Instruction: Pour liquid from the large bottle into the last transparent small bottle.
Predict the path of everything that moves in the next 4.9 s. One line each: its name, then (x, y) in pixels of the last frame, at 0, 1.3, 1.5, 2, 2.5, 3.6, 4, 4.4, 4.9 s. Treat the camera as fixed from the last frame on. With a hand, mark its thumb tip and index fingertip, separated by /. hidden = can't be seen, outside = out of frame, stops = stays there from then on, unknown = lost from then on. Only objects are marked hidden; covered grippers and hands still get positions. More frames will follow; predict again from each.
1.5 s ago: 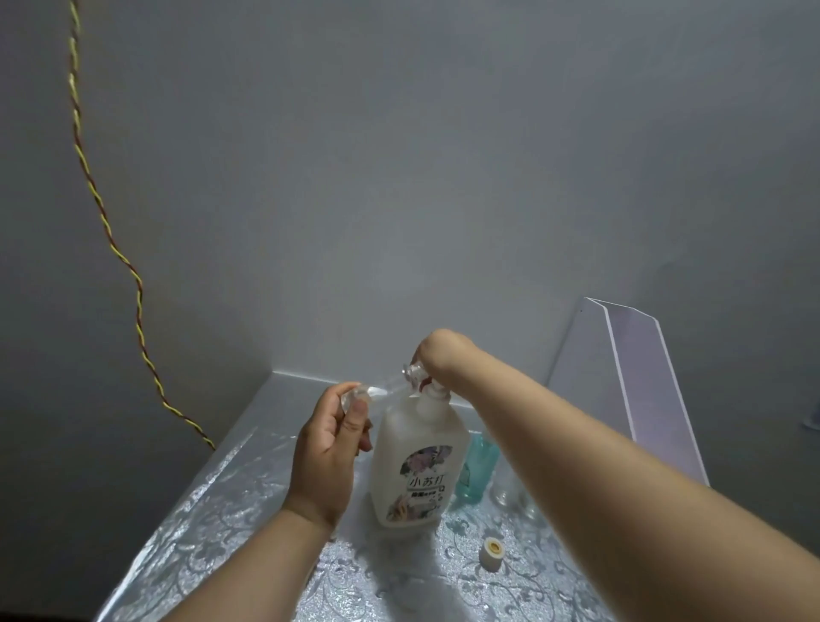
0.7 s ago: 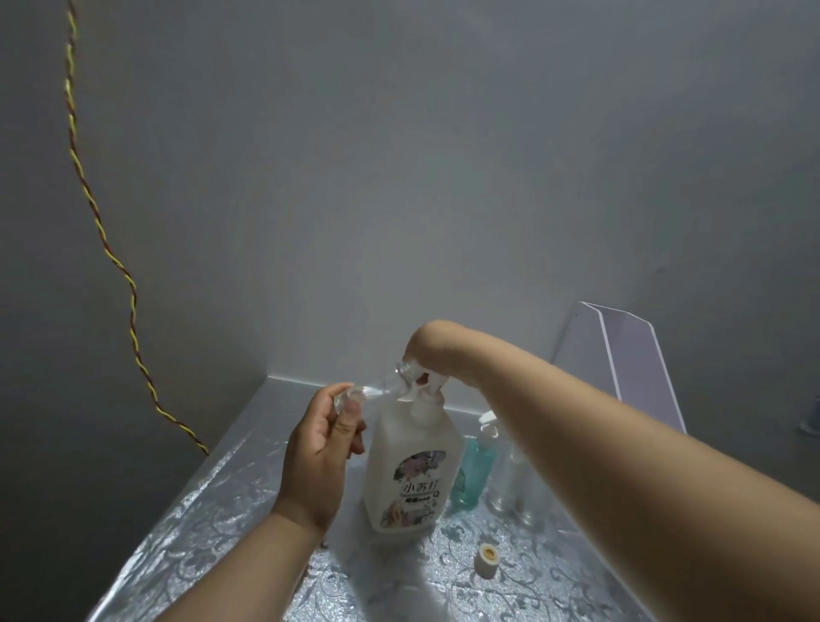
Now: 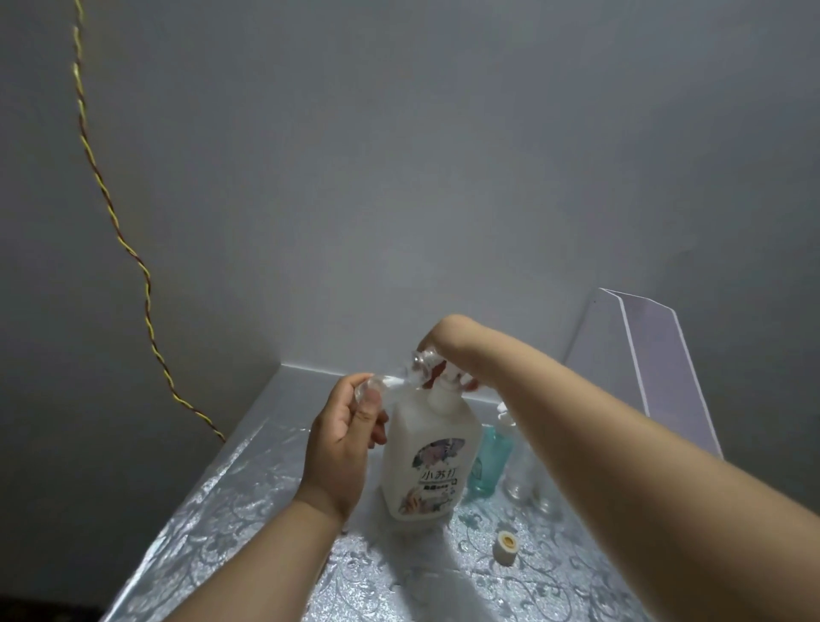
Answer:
right hand: (430, 363)/(440, 372) (427, 359)/(432, 354) (437, 365)/(440, 367) (439, 373)/(441, 375) (434, 372)/(439, 369) (431, 377)/(432, 369) (425, 377)/(429, 378) (426, 352)/(432, 357) (434, 375)/(445, 371)

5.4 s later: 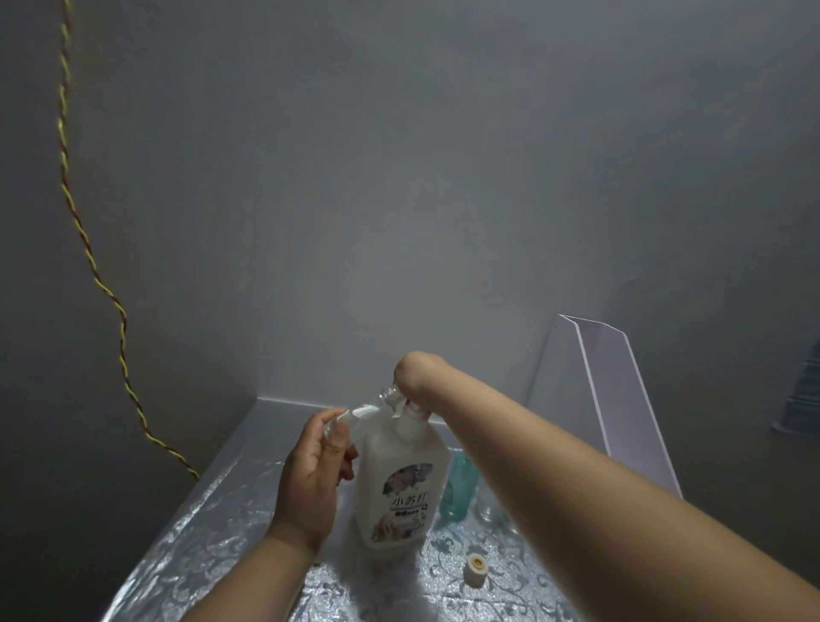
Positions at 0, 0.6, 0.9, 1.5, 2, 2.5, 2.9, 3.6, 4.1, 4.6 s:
right hand: (411, 391)/(413, 390) (402, 408)/(405, 399) (400, 388)/(404, 385) (392, 377)/(392, 369) (400, 376)/(394, 375) (403, 392)/(402, 384) (404, 396)/(401, 394) (402, 395)/(411, 401) (394, 403)/(398, 407) (404, 399)/(406, 403)

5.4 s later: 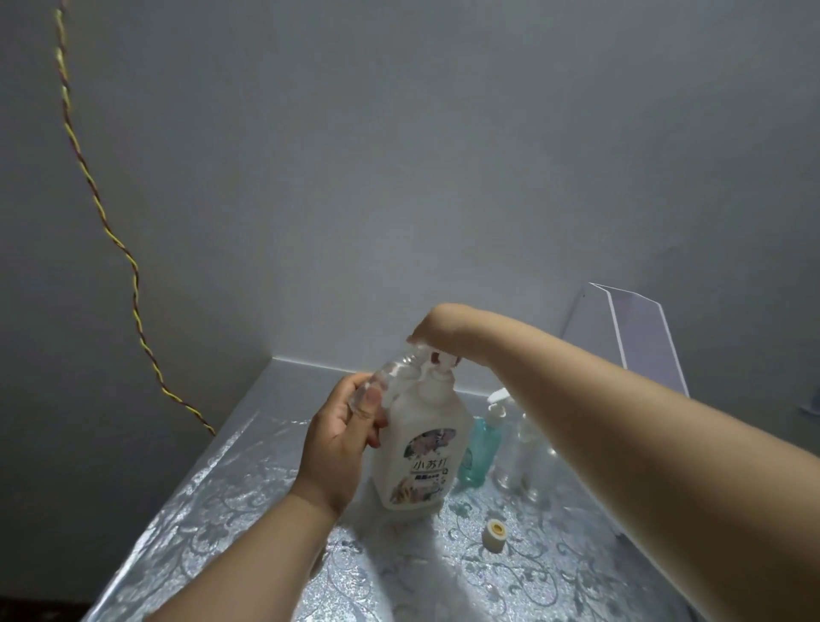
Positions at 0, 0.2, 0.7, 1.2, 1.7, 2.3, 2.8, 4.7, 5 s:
right hand: (414, 346)/(424, 356) (413, 366)/(429, 370) (414, 360)/(429, 364) (407, 328)/(421, 343) (411, 359)/(407, 357) (419, 366)/(416, 362) (411, 347)/(418, 352) (420, 340)/(415, 348) (426, 278)/(413, 323)

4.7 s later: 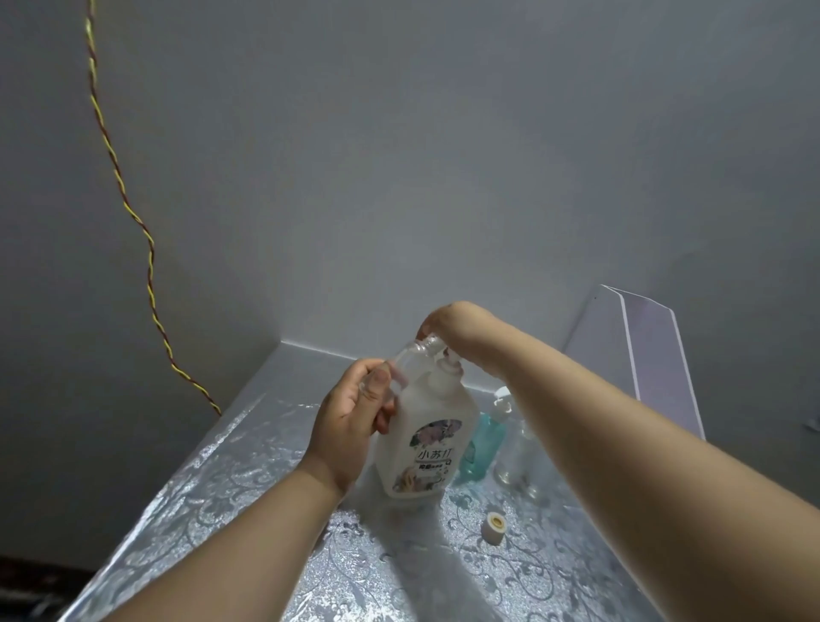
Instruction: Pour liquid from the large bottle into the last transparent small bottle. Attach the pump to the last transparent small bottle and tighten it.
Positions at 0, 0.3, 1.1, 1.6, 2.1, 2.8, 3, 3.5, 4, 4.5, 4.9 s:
small clear bottle: (402, 365) (401, 361) (395, 371) (388, 374) (407, 386) (399, 378) (395, 375) (398, 380) stops
white cap with yellow top: (493, 527) (493, 527) (493, 527) (493, 527) (496, 511) (448, 366) (446, 356) (438, 340) (440, 351) stops
left hand: (388, 368)/(403, 384) (382, 367)/(403, 386) (378, 365)/(403, 385) (367, 363)/(390, 384) (387, 371)/(403, 394) (374, 364)/(401, 398) (373, 364)/(401, 393) (388, 367)/(398, 398) (392, 374)/(404, 401) (387, 371)/(401, 397) (385, 368)/(398, 396)
right hand: (431, 330)/(425, 338) (442, 269)/(425, 313) (499, 409)/(474, 371) (506, 396)/(474, 368) (502, 532)/(483, 504) (440, 373)/(439, 354) (441, 364)/(437, 341) (431, 350)/(422, 327) (430, 330)/(452, 363) (418, 346)/(424, 315) (418, 353)/(426, 348)

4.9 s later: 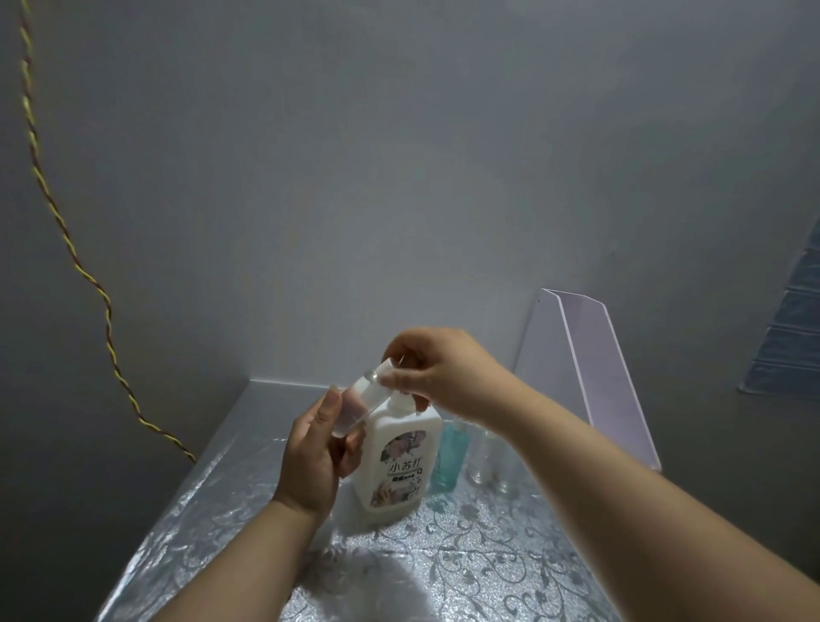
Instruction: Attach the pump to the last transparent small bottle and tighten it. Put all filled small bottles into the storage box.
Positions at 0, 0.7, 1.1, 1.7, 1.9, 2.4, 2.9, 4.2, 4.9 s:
large white pump bottle: (396, 451) (396, 451) (396, 451) (396, 449) (398, 439) (517, 370) (651, 363) (603, 408) (579, 375)
small clear bottle: (359, 403) (407, 401) (523, 447) (485, 468) stops
white cap with yellow top: (384, 373) (439, 379) (533, 407) (498, 426) (490, 442) stops
left hand: (344, 394)/(362, 416) (397, 398)/(405, 417) (456, 405)/(438, 371) (433, 463)/(381, 409) (430, 448)/(386, 402) (554, 386)/(519, 323) (628, 425)/(606, 392) (616, 476)/(622, 456) (615, 477)/(617, 455)
right hand: (374, 376)/(381, 370) (429, 375)/(441, 385) (526, 393)/(530, 401) (489, 428)/(495, 415) (492, 415)/(498, 386) (533, 366)/(534, 328) (639, 343)/(686, 340) (633, 463)/(615, 423) (584, 386)/(569, 370)

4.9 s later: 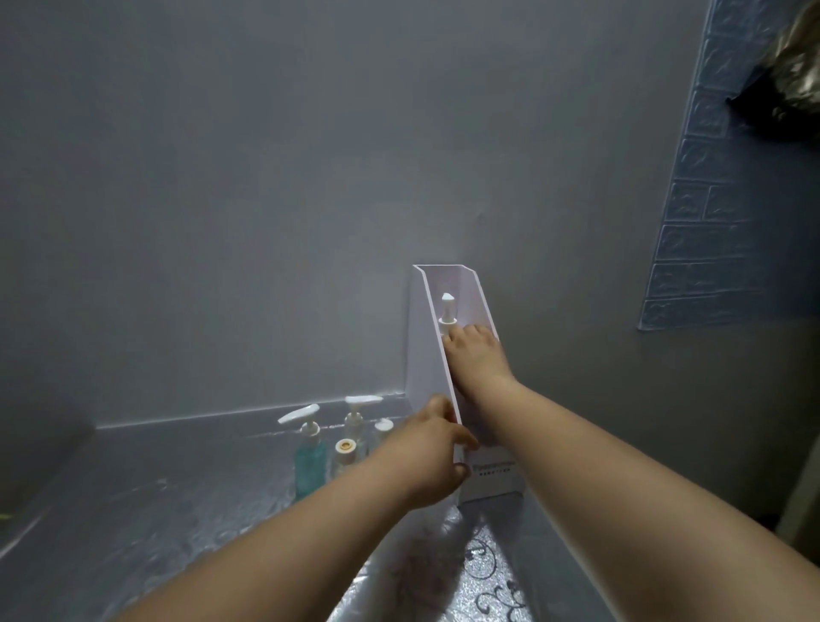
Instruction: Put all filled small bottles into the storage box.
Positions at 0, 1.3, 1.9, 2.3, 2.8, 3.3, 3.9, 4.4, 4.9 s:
small clear bottle: (343, 468) (343, 468) (343, 468) (343, 468) (343, 468) (343, 468) (343, 468) (343, 468) (349, 490)
small teal pump bottle: (309, 467) (311, 414) (386, 376) (424, 369) (479, 383) (489, 403) (472, 424) stops
small clear pump bottle: (355, 431) (399, 341) (464, 396) stops
small clear bottle with white cap: (383, 433) (383, 433) (383, 433) (383, 433) (383, 433) (383, 433) (383, 433) (383, 433) (407, 392)
left hand: (475, 462)/(482, 435) (323, 345)/(315, 354) (398, 307)/(391, 315) (433, 304)/(423, 313) (473, 301)/(450, 284) (447, 318)/(419, 286) (414, 357)/(393, 327) (377, 438)/(358, 398) (357, 468)/(354, 453)
right hand: (462, 362)/(449, 347) (424, 280)/(411, 276) (483, 353)/(467, 353) (481, 308)/(460, 299) (466, 322)/(453, 313) (481, 345)/(478, 342) (488, 361)/(475, 343) (379, 424)/(363, 396) (422, 350)/(409, 347)

